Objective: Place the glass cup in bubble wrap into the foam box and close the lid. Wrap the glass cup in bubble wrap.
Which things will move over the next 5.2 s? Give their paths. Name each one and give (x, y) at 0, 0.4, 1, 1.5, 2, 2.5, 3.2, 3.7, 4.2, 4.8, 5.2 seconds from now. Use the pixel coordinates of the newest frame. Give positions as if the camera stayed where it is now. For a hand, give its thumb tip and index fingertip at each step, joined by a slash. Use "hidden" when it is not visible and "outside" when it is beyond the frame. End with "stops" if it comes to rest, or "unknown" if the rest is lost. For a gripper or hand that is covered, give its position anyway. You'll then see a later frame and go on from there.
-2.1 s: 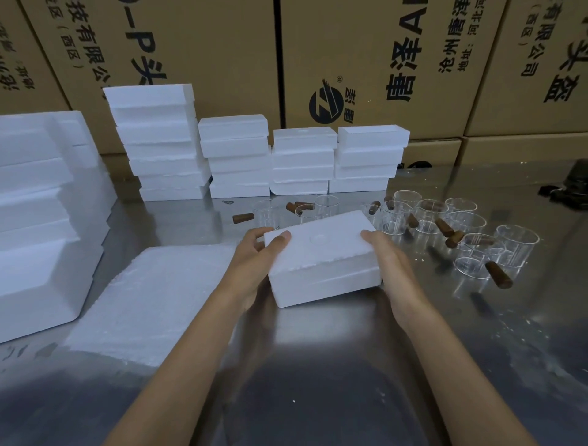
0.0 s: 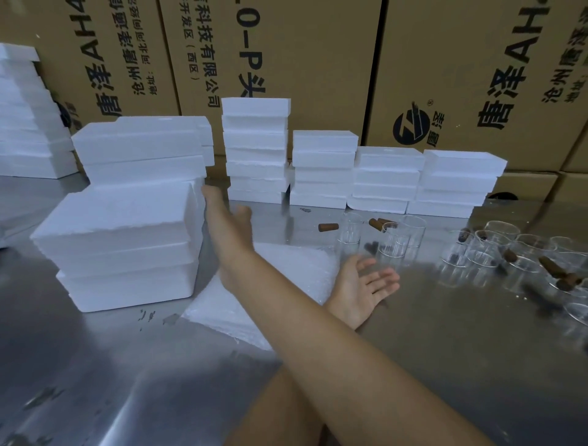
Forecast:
white foam box base: (325, 142) (325, 142) (325, 142) (339, 140) (334, 141) (356, 124) (408, 230) (411, 297) (409, 294) (383, 282) (383, 282)
glass cup with wooden handle: (350, 228) (350, 228) (350, 228) (350, 228) (350, 228) (350, 228) (350, 228) (350, 228) (350, 228) (350, 228) (342, 237)
right hand: (201, 183)/(230, 201) (208, 209)/(241, 217) (424, 269)/(421, 263) (427, 269)/(423, 264) (424, 270)/(421, 263) (427, 268)/(421, 264) (444, 243)/(439, 230) (418, 272)/(414, 271) (435, 262)/(428, 264) (377, 221)/(367, 214) (339, 219)/(328, 219)

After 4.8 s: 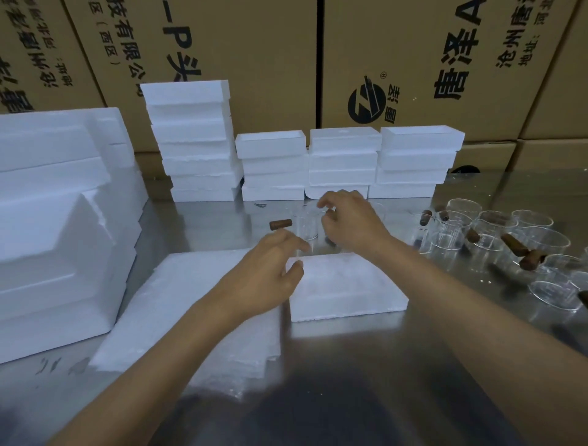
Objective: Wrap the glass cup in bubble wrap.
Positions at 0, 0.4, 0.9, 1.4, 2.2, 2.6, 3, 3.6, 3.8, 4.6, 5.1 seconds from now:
glass cup with wooden handle: (306, 223) (298, 234) (291, 222) (297, 212) (362, 250) (320, 242) (295, 257) (316, 250) (316, 249) (300, 266) (249, 257)
bubble wrap sheet: (184, 303) (184, 303) (211, 283) (198, 297) (206, 350) (193, 360) (267, 320) (330, 323) (336, 317) (345, 331) (269, 281)
left hand: (301, 259)/(312, 246) (283, 242)/(295, 244) (280, 248)/(285, 255) (267, 259)/(271, 255) (309, 291)/(282, 286) (279, 265)/(287, 275) (255, 245)/(271, 253) (244, 229)/(217, 192) (273, 235)/(275, 228) (302, 254)/(303, 239) (248, 233)/(264, 223)
right hand: (329, 215)/(319, 207) (289, 215)/(280, 216) (296, 220)/(291, 229) (313, 207)/(301, 215) (402, 250)/(400, 242) (362, 264)/(358, 260) (335, 271)/(330, 268) (358, 269)/(350, 264) (360, 273)/(347, 262) (320, 289)/(303, 269) (373, 258)/(367, 256)

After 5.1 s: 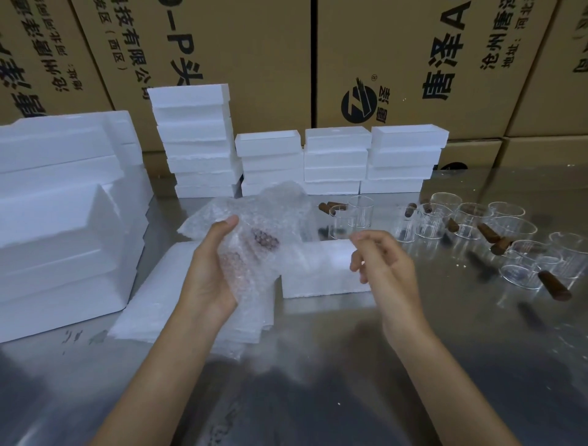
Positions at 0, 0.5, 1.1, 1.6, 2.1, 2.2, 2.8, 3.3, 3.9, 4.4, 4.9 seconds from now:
glass cup with wooden handle: (246, 241) (317, 258) (327, 292) (317, 298) (325, 301) (321, 300) (333, 297) (290, 235) (315, 266) stops
bubble wrap sheet: (255, 239) (326, 256) (329, 281) (317, 293) (325, 298) (321, 298) (333, 297) (295, 236) (319, 264) (318, 263) (313, 264)
left hand: (244, 218)/(259, 211) (308, 260)/(312, 243) (328, 290)/(311, 259) (306, 274)/(305, 261) (317, 290)/(312, 312) (318, 290)/(317, 294) (342, 311)/(327, 292) (304, 250)/(293, 215) (316, 273)/(322, 245) (318, 278)/(322, 245) (288, 185)/(283, 161)
right hand: (353, 241)/(348, 239) (346, 243)/(337, 247) (341, 261)/(347, 278) (331, 281)/(337, 309) (340, 270)/(321, 288) (331, 284)/(334, 316) (362, 264)/(347, 275) (352, 273)/(356, 280) (359, 273)/(364, 282) (358, 268)/(365, 248) (381, 250)/(372, 252)

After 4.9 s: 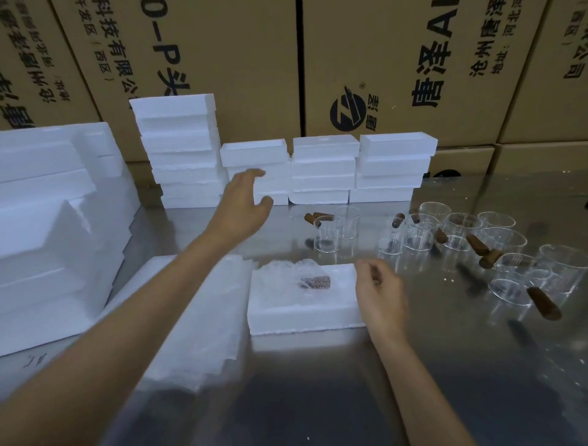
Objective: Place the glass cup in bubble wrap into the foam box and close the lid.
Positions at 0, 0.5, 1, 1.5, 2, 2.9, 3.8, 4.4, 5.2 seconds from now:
white foam box base: (308, 305) (308, 305) (308, 305) (308, 305) (308, 305) (309, 312) (175, 257) (3, 233) (12, 230)
white foam box lid: (254, 153) (263, 152) (256, 126) (273, 174) (324, 231) (308, 268) (171, 202) outside outside
left hand: (267, 198)/(262, 173) (268, 175)/(262, 174) (248, 164)/(263, 149) (297, 199)/(286, 181) (298, 267)/(311, 270) (266, 255)/(250, 252) (62, 206)/(19, 183) outside outside
right hand: (363, 265)/(354, 267) (372, 259)/(359, 271) (373, 261)/(359, 275) (374, 239)/(359, 257) (383, 239)/(375, 243) (364, 265)/(349, 280) (216, 209)/(217, 217) outside/(19, 191) (10, 206)/(37, 210)

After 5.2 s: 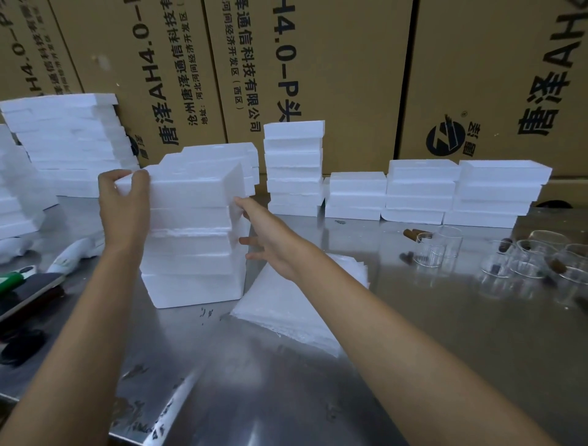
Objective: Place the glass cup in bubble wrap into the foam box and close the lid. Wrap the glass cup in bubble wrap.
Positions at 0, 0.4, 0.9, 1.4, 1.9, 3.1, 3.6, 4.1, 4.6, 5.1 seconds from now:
white foam box base: (188, 217) (201, 211) (232, 213) stops
white foam box lid: (184, 186) (190, 181) (242, 184) stops
white foam box base: (424, 170) (424, 170) (424, 170) (424, 170) (433, 170) (475, 169) (478, 303) (465, 293) stops
glass cup with wooden handle: (496, 259) (496, 259) (496, 259) (496, 259) (496, 259) (496, 259) (496, 259) (496, 259) (482, 256) (468, 263)
bubble wrap sheet: (285, 302) (285, 302) (285, 302) (285, 302) (285, 302) (285, 302) (285, 302) (285, 302) (298, 288) (352, 279)
left hand: (139, 170)/(131, 170) (156, 168)/(110, 167) (245, 193)/(215, 164) (387, 238)/(378, 210) (421, 181)/(409, 156) (430, 173)/(416, 160) (419, 275)/(404, 263) (357, 267)/(348, 267) (354, 285)/(345, 284) (362, 249)/(368, 259)
right hand: (237, 198)/(236, 203) (246, 206)/(247, 206) (296, 215)/(292, 219) (455, 267)/(445, 272) (462, 270)/(457, 272) (481, 269)/(472, 269) (544, 280)/(538, 273) (503, 278)/(498, 258) (509, 264)/(499, 247) (504, 264)/(491, 265)

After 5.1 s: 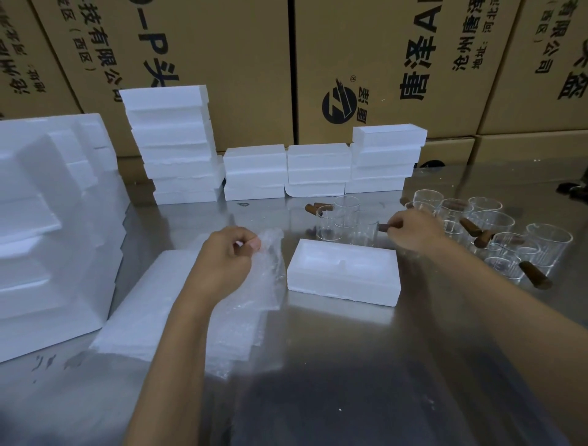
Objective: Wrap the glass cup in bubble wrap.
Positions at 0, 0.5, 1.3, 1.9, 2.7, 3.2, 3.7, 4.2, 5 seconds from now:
glass cup with wooden handle: (366, 231) (358, 188) (329, 211) (315, 232) (268, 228) (343, 259) (352, 278) (339, 284) (333, 305)
bubble wrap sheet: (239, 276) (256, 261) (310, 205) (325, 242) (298, 228) (362, 251) (359, 270) (344, 280) (336, 307)
left hand: (252, 237)/(258, 247) (242, 225)/(259, 225) (342, 250)/(362, 238) (311, 214)/(303, 205) (269, 202)/(283, 192) (345, 265)/(346, 248) (342, 296)/(334, 264) (324, 280)/(324, 272) (346, 307)/(333, 292)
right hand: (395, 228)/(385, 230) (385, 204)/(381, 205) (350, 241)/(338, 248) (339, 246)/(323, 250) (355, 259)/(348, 240) (372, 225)/(370, 231) (355, 241)/(359, 249) (340, 253)/(358, 237) (339, 279)/(338, 296)

